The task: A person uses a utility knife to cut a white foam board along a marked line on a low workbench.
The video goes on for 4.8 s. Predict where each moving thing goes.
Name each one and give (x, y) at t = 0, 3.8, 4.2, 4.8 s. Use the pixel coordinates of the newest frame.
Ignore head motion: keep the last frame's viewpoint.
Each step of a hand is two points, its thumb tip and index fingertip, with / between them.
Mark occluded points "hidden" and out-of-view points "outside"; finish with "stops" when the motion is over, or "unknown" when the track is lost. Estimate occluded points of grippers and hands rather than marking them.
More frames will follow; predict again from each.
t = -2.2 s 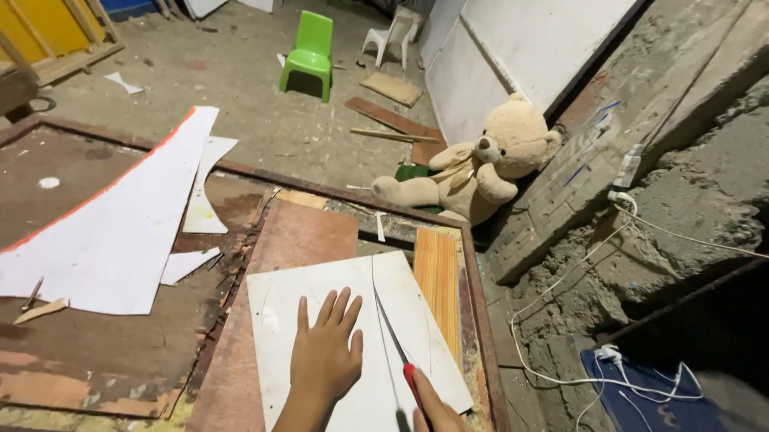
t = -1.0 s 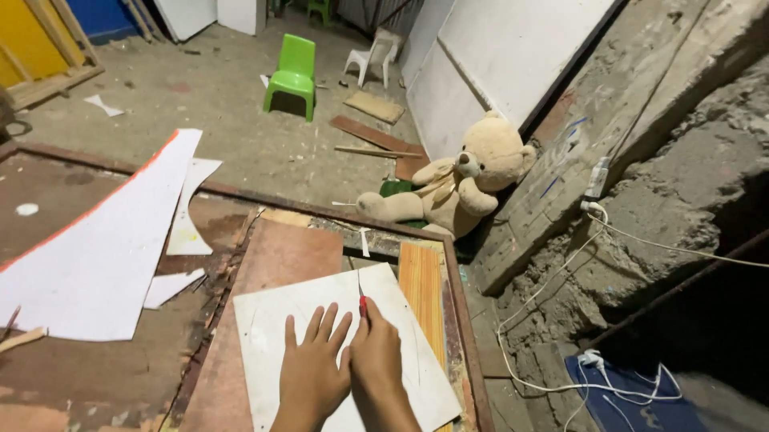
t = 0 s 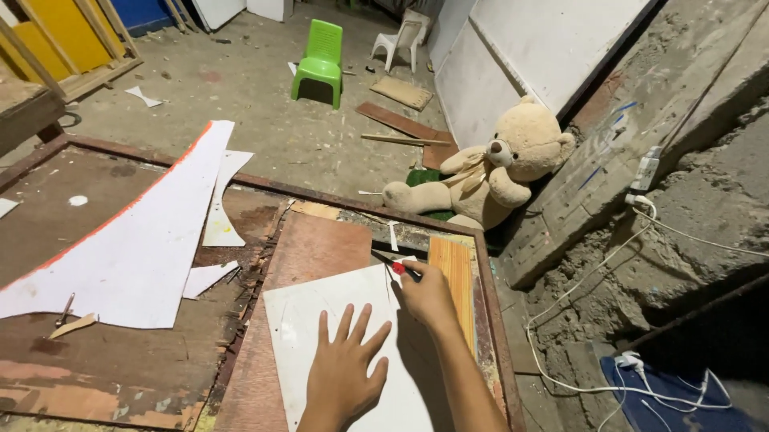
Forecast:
red-handled narrow saw knife: (398, 266) hidden hidden (458, 422)
square white board with marked lines: (367, 355) (381, 361) (374, 365) (376, 369)
left hand: (387, 359)/(390, 323) (388, 349)/(377, 309) stops

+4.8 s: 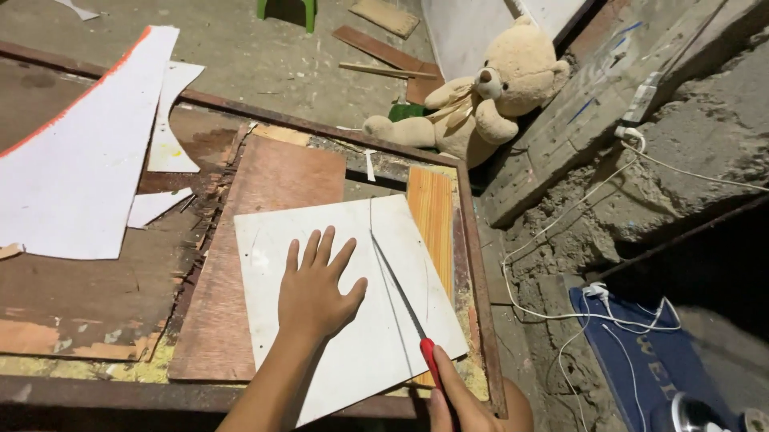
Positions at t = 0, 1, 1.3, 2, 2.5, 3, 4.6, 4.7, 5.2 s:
red-handled narrow saw knife: (427, 344) (416, 344) (407, 316) (387, 258) (399, 309) (383, 252) (423, 312) (423, 307) (415, 307)
square white board with marked lines: (345, 298) (349, 297) (349, 297) (351, 300) (352, 299) (350, 293) (361, 302) stops
left hand: (363, 279)/(353, 239) (366, 283)/(358, 242) (367, 285)/(359, 242) (367, 284)/(358, 244) (370, 282)/(361, 243) (373, 282)/(360, 244) (384, 293)/(378, 249) stops
right hand: (440, 385)/(433, 341) (422, 384)/(424, 342) (410, 356)/(410, 312) (390, 283)/(396, 255) (405, 346)/(403, 301) (382, 278)/(385, 248) (430, 349)/(441, 318) (428, 348)/(437, 319) (424, 345)/(428, 306)

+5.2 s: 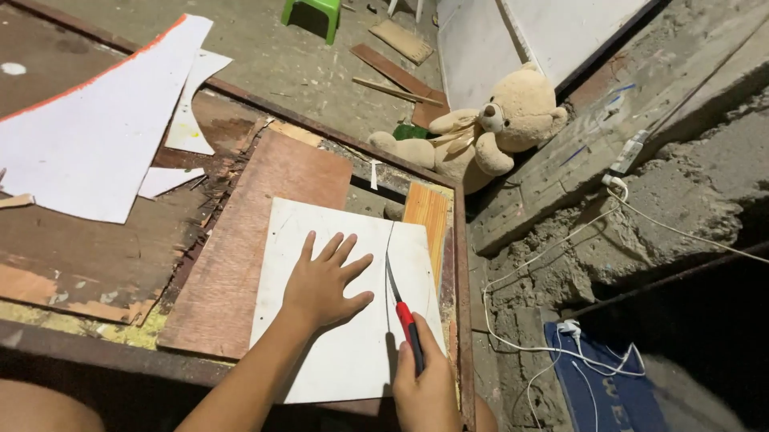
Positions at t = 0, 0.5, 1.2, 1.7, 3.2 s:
red-handled narrow saw knife: (402, 310) (399, 301) (407, 295) (404, 286) (393, 191)
square white board with marked lines: (347, 300) (345, 291) (346, 284) (346, 283) (344, 274)
left hand: (372, 296)/(370, 257) (368, 290)/(367, 248) (364, 284)/(364, 244) (365, 280)/(363, 240) (368, 277)/(362, 231)
right hand: (407, 345)/(415, 311) (406, 335)/(413, 305) (413, 326)/(417, 305) (410, 311)/(414, 287) (397, 199)/(395, 192)

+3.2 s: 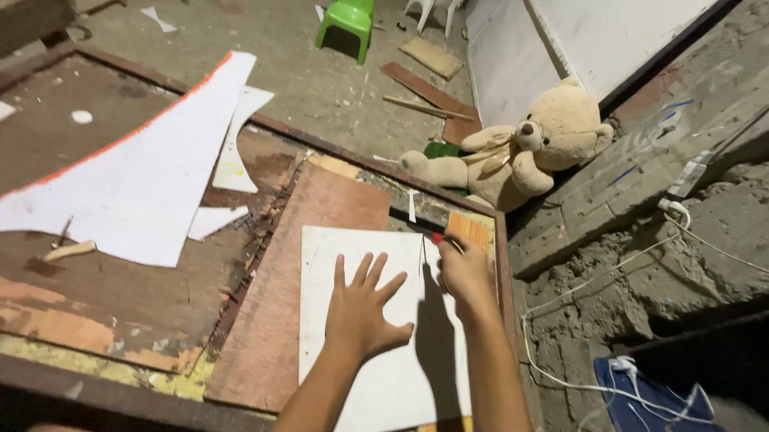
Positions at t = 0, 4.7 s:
red-handled narrow saw knife: (437, 239) (434, 384)
square white board with marked lines: (387, 326) (373, 316)
left hand: (413, 332)/(405, 279) (397, 304)/(397, 269)
right hand: (442, 249)/(439, 239) outside/(442, 391)

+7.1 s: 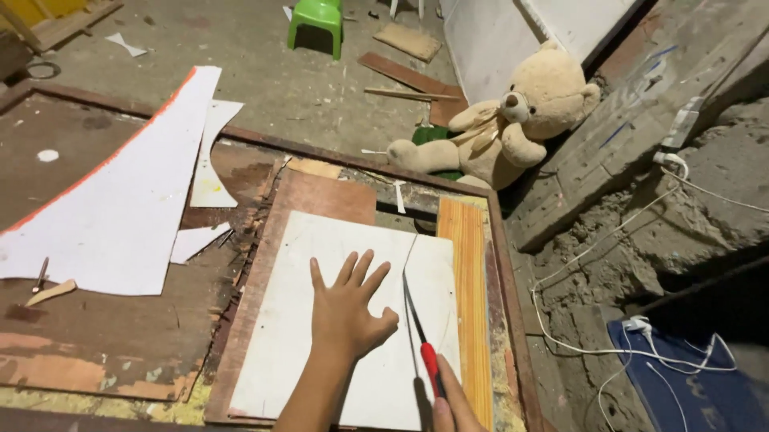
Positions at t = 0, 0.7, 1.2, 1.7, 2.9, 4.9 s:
red-handled narrow saw knife: (428, 349) (417, 338) (426, 327) (413, 325) (407, 277) (439, 391)
square white board with marked lines: (357, 320) (362, 319) (360, 315) (357, 310) (359, 329) (363, 303)
left hand: (389, 307)/(386, 262) (389, 305)/(382, 264) (390, 303)/(384, 263) (389, 302)/(382, 263) (380, 316)/(384, 280) (385, 290)/(377, 252)
right hand: (444, 398)/(445, 357) (415, 377)/(417, 329) (435, 357)/(432, 319) (423, 363)/(417, 321) (419, 281)/(418, 269) outside/(448, 393)

